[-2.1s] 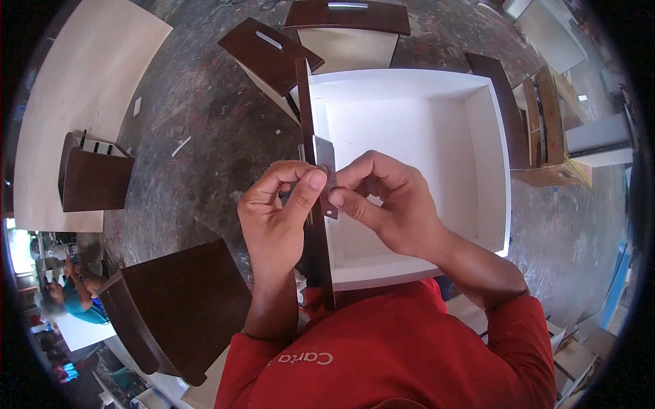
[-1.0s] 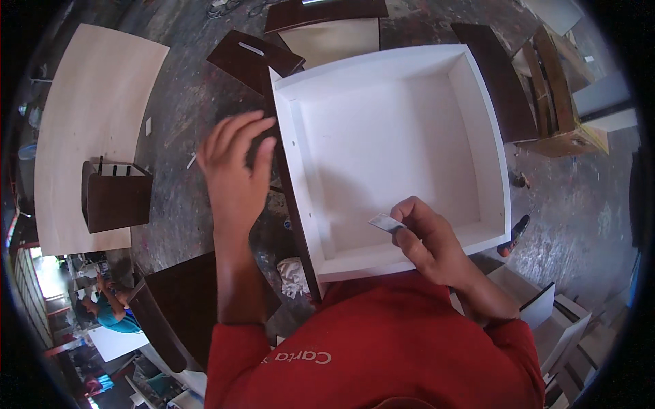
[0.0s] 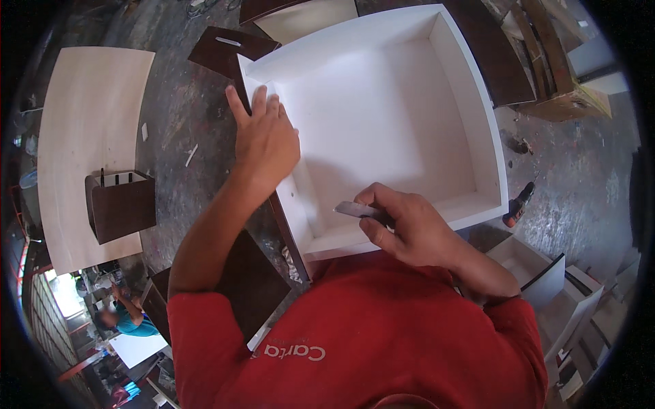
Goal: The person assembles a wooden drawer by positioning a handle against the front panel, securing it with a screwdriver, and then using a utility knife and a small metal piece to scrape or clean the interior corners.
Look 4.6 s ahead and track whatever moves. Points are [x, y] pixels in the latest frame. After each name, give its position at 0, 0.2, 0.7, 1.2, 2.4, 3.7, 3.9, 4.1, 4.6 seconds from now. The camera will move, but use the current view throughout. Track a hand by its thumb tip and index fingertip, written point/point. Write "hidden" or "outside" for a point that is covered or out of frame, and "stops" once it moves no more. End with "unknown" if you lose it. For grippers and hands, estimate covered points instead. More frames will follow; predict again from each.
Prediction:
metal utility knife blade: [358, 211] [363, 206] [359, 209] [359, 209] [316, 100] [286, 105] stops
left hand: [291, 130]/[276, 105] [288, 127]/[275, 102] [296, 134]/[277, 109] [296, 142]/[281, 121] [282, 171]/[246, 136] [311, 200]/[279, 173] stops
right hand: [365, 225]/[363, 208] [369, 222]/[367, 205] [367, 222]/[365, 204] [365, 224]/[365, 205] [310, 92]/[307, 96] [295, 112]/[290, 99] stops

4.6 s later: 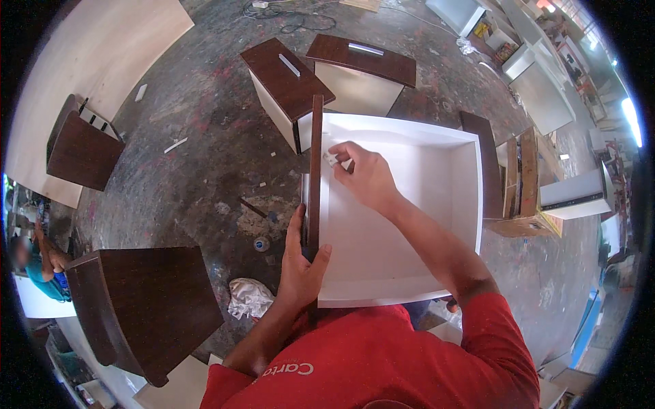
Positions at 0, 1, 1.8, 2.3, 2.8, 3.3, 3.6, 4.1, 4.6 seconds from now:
metal utility knife blade: [333, 158] [342, 139] [341, 159] [342, 146] [326, 198] [319, 264] [321, 280] [388, 252] [391, 248]
white drawer with dark brown front: [392, 210] [392, 213] [391, 213] [391, 213] [389, 213] [386, 216] [389, 214] [375, 214] [375, 214]
left hand: [327, 245]/[301, 210] [325, 245]/[299, 208] [324, 246]/[300, 209] [326, 244]/[302, 207] [320, 245]/[298, 209] [303, 233]/[292, 206] [305, 230]/[286, 198] [314, 237]/[311, 224] [308, 285]/[302, 274]
right hand: [338, 168]/[336, 152] [341, 147]/[345, 139] [336, 160]/[336, 154] [339, 153]/[341, 147] [332, 202]/[334, 197] [333, 264]/[330, 256] [337, 278]/[328, 272] [401, 262]/[401, 254] [403, 261]/[404, 251]

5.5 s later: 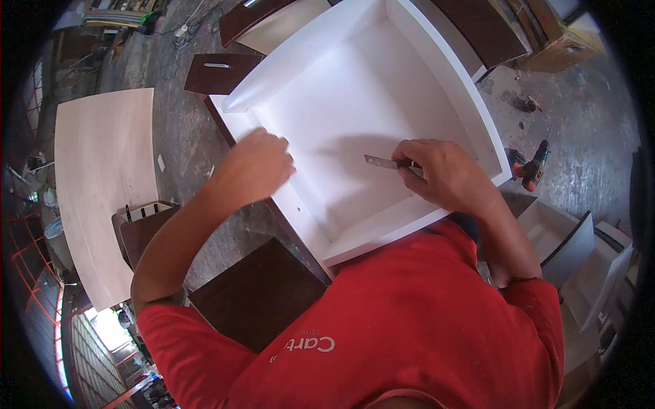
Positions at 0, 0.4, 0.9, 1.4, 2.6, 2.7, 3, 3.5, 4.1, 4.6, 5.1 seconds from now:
metal utility knife blade: [386, 163] [381, 153] [387, 148] [411, 153] [327, 147] [315, 151] [266, 136] [253, 124] [250, 125] [263, 141] [282, 172]
white drawer with dark brown front: [360, 138] [360, 138] [360, 138] [364, 127] [337, 147] [335, 145] [330, 135] [344, 138] [342, 138] [340, 140] [340, 144]
left hand: [289, 172]/[279, 169] [326, 236]/[318, 226] [296, 169]/[268, 139] [326, 195]/[296, 174] [314, 221]/[268, 210] [314, 218]/[268, 204] [306, 220]/[262, 201] [303, 220]/[263, 197] [302, 221]/[262, 198] [302, 224]/[262, 197] [302, 230]/[259, 198]
right hand: [407, 173]/[404, 161] [406, 172]/[394, 155] [399, 166]/[395, 156] [415, 153]/[414, 143] [334, 145]/[331, 143] [323, 149]/[317, 146] [269, 137]/[274, 130] [259, 127]/[252, 119] [258, 125]/[253, 122] [274, 139]/[265, 138] [295, 170]/[286, 170]

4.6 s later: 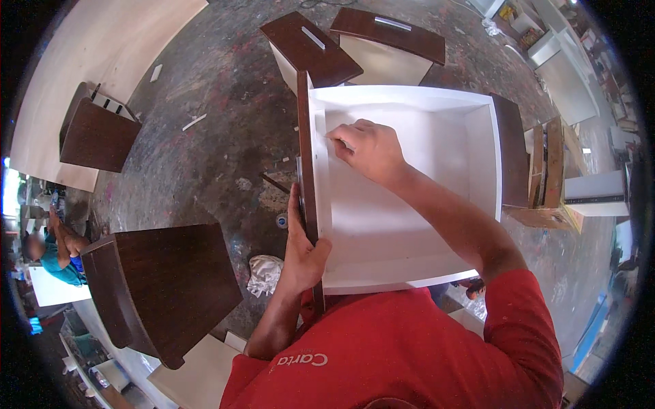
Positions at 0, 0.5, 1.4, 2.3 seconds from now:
metal utility knife blade: [330, 138] [330, 178] hidden [331, 231]
right hand: [339, 143]/[337, 137] [341, 184]/[338, 179] [353, 275]/[340, 265] [345, 240]/[339, 232]

